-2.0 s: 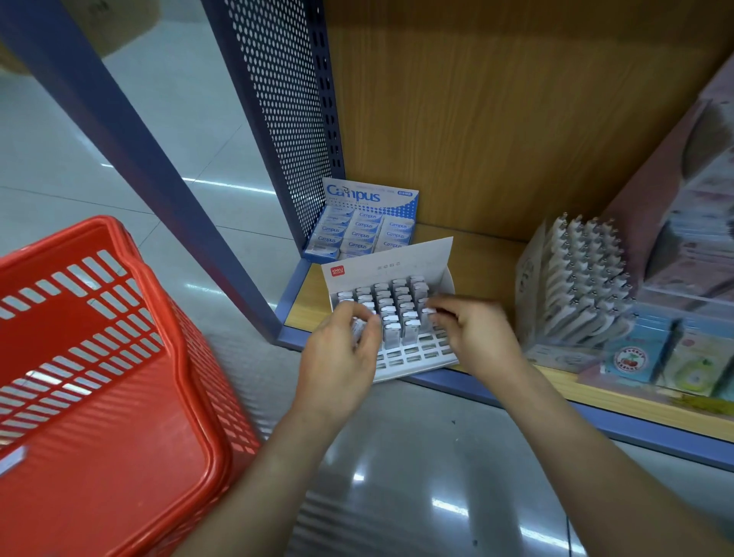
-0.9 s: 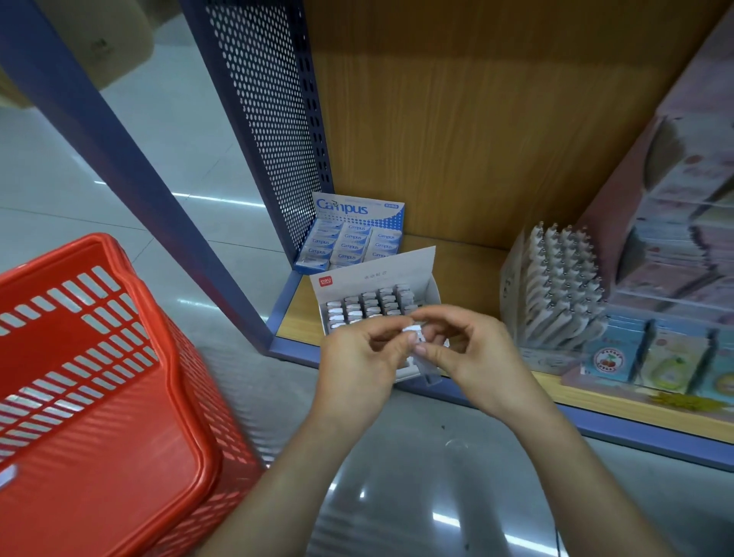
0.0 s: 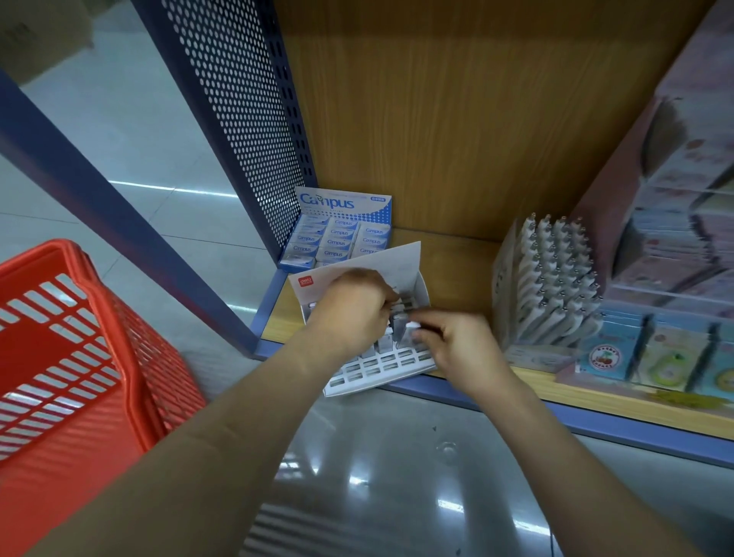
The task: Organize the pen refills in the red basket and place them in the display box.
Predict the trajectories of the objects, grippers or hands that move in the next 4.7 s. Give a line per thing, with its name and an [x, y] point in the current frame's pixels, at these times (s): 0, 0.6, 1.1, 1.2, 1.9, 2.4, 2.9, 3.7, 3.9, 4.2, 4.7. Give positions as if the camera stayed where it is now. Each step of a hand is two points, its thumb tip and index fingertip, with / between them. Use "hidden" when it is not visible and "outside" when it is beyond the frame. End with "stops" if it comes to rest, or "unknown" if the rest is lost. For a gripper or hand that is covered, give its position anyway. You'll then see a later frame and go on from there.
small bunch of white pen refill cases: hidden hidden hidden hidden outside outside outside outside outside outside [87, 445]
left hand: [388, 298]/[398, 295] [413, 326]/[408, 323] [404, 315]/[401, 314] [406, 321]/[402, 315] outside outside outside outside outside outside outside
right hand: [414, 330]/[402, 318] [405, 339]/[407, 328] [433, 332]/[423, 319] [436, 326]/[425, 316] outside outside outside outside outside outside/[13, 492] [95, 461]/[106, 434]

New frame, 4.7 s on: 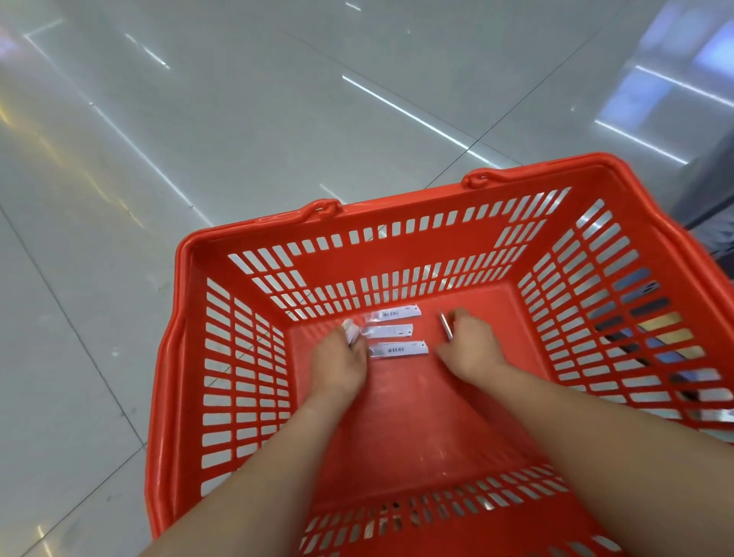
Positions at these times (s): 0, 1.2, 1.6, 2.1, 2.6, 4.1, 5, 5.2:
bunch of white pen refill cases: [351, 333] [372, 334] [405, 302] outside outside outside outside outside
small bunch of white pen refill cases: [446, 326] [429, 323] [541, 314] outside outside outside outside outside
white pen refill case: hidden hidden [489, 304] outside outside outside hidden hidden
left hand: [358, 335]/[355, 338] [388, 343]/[373, 345] [444, 299]/[445, 299] outside outside outside outside outside
right hand: [447, 342]/[450, 323] [428, 331]/[404, 293] [490, 312]/[462, 290] outside outside outside outside outside

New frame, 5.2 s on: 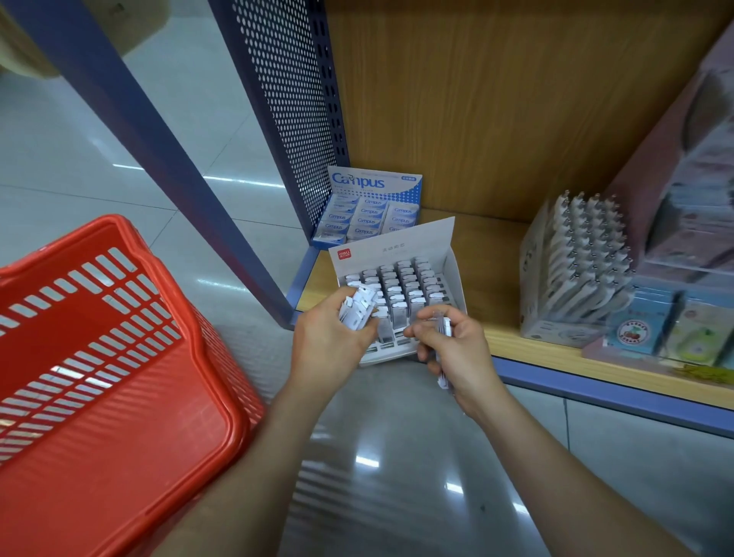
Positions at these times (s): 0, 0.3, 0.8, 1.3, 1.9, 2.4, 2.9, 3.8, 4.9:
bunch of white pen refill cases: [359, 308] [364, 313] [329, 309] [339, 306] [376, 337] [378, 312] [329, 308] [383, 290] [385, 327]
small bunch of white pen refill cases: [443, 348] [438, 336] [411, 327] [414, 329] [437, 354] [450, 341] [449, 325] hidden hidden
white pen refill case: hidden hidden hidden hidden [425, 345] [409, 341] [418, 317] [434, 306] hidden
white pen refill case: hidden hidden hidden hidden [445, 365] hidden hidden [471, 362] [445, 324]
left hand: [376, 316]/[369, 299] [377, 317]/[369, 301] [364, 315]/[346, 310] [383, 311]/[358, 298] [417, 355]/[400, 356] [402, 329]/[387, 319] [366, 309]/[343, 302] [404, 305]/[369, 282] [424, 346]/[408, 340]
right hand: [413, 328]/[416, 318] [404, 321]/[402, 310] [389, 325]/[387, 318] [385, 324]/[388, 316] [431, 311]/[411, 298] [407, 355]/[411, 346] [425, 318]/[417, 316] [460, 329]/[457, 306] [447, 297]/[454, 279]

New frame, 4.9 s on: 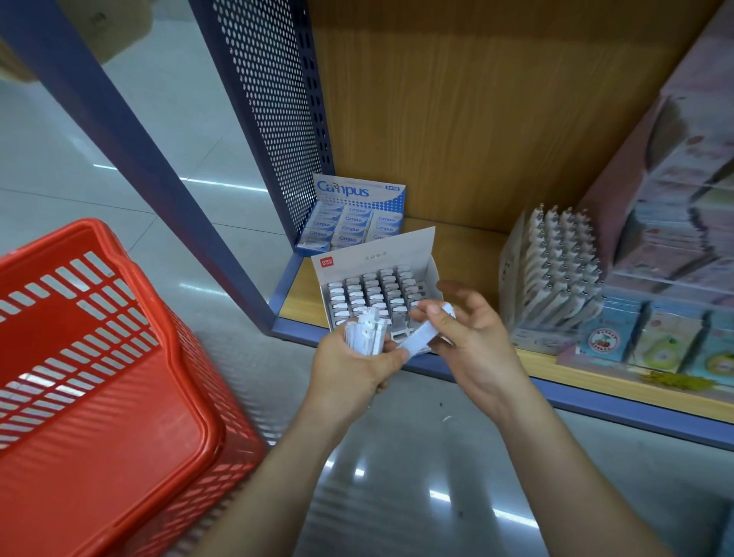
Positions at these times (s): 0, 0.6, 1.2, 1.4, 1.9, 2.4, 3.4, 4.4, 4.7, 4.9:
bunch of white pen refill cases: [366, 334] [322, 316] [352, 311] [342, 313] [383, 290] [385, 297] [354, 314] [352, 299] [349, 293] [345, 293]
white pen refill case: [424, 332] [411, 323] [399, 319] [399, 319] [405, 327] hidden hidden hidden hidden hidden
white pen refill case: hidden hidden hidden hidden hidden hidden [348, 410] [379, 393] [391, 383] [396, 381]
left hand: [404, 353]/[388, 347] [350, 318]/[333, 308] [375, 314]/[360, 302] [376, 318]/[362, 314] [402, 306]/[386, 292] [411, 309]/[388, 292] [378, 313]/[371, 325] [379, 297]/[377, 310] [377, 288]/[379, 299] [373, 283]/[376, 298]
right hand: [426, 305]/[433, 287] [426, 316]/[419, 305] [406, 323]/[401, 317] [408, 322]/[400, 312] [401, 330]/[405, 322] [420, 315]/[416, 309] [449, 305]/[443, 296] [422, 316]/[415, 305] [420, 320]/[432, 288] [409, 338]/[405, 330]

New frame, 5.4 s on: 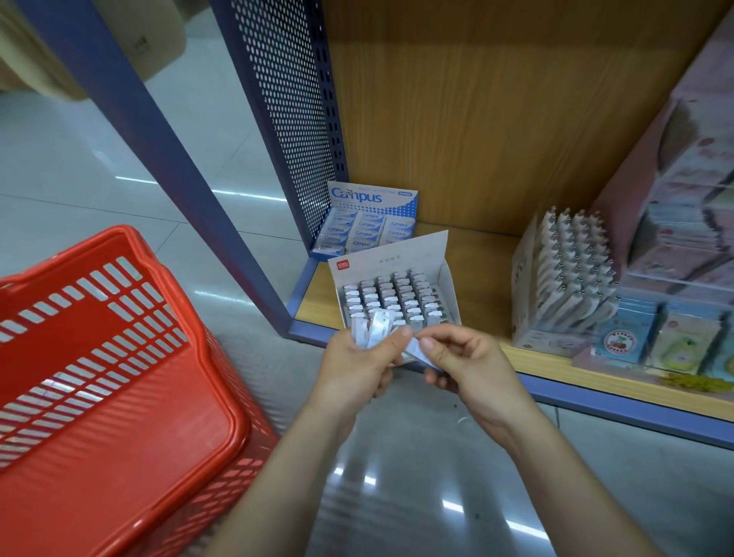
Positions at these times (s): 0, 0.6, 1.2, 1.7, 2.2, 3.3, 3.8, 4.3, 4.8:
bunch of white pen refill cases: [372, 328] [318, 341] [331, 332] [337, 326] [366, 343] [337, 333] [334, 328] stops
white pen refill case: [420, 351] [378, 343] [381, 335] hidden hidden hidden hidden hidden hidden
white pen refill case: hidden hidden hidden hidden [376, 337] [407, 335] [394, 328] [388, 333] [387, 334]
left hand: [404, 325]/[396, 344] [351, 333]/[344, 346] [355, 332]/[352, 344] [370, 330]/[352, 338] [408, 354]/[393, 344] [359, 332]/[356, 342] [365, 329]/[351, 336] [364, 330]/[354, 333] [367, 339]/[356, 331]
right hand: [418, 344]/[411, 341] [382, 348]/[378, 340] [398, 349]/[396, 352] [401, 347]/[397, 345] [380, 342]/[383, 317] [409, 325]/[409, 326] [407, 323]/[397, 316] [401, 326]/[386, 319] [399, 332]/[383, 323]

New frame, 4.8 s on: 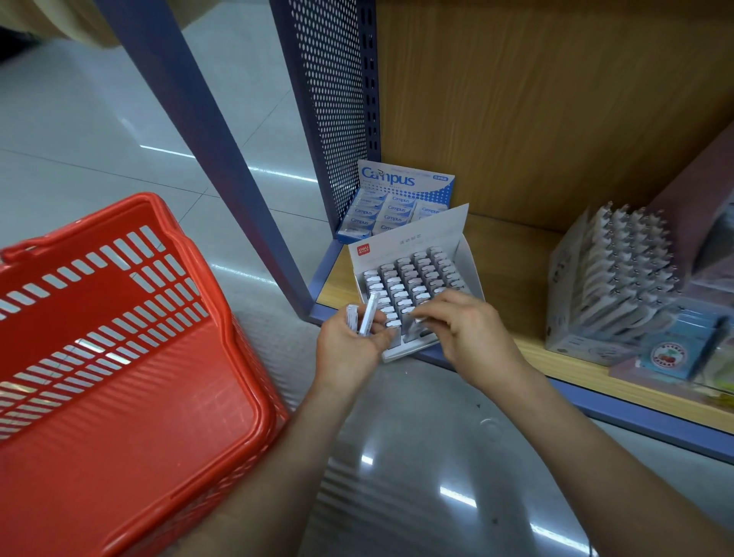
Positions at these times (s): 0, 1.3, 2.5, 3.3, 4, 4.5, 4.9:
bunch of white pen refill cases: [362, 316] [372, 319] [370, 313] [373, 303] [413, 324] [381, 317] [413, 293]
white pen refill case: [415, 326] [432, 318] [411, 325] [428, 311] hidden hidden hidden
white pen refill case: hidden hidden hidden hidden [453, 310] [439, 318] [437, 318]
left hand: [394, 330]/[383, 321] [396, 320]/[389, 327] [395, 317]/[388, 315] [406, 304]/[385, 299] [438, 329]/[438, 332] [399, 318]/[390, 309] [433, 294]/[423, 309]
right hand: [428, 325]/[412, 315] [433, 308]/[427, 307] [430, 331]/[406, 312] [426, 316]/[433, 310] [464, 304]/[460, 298] [448, 315]/[439, 302] [437, 321]/[426, 314]

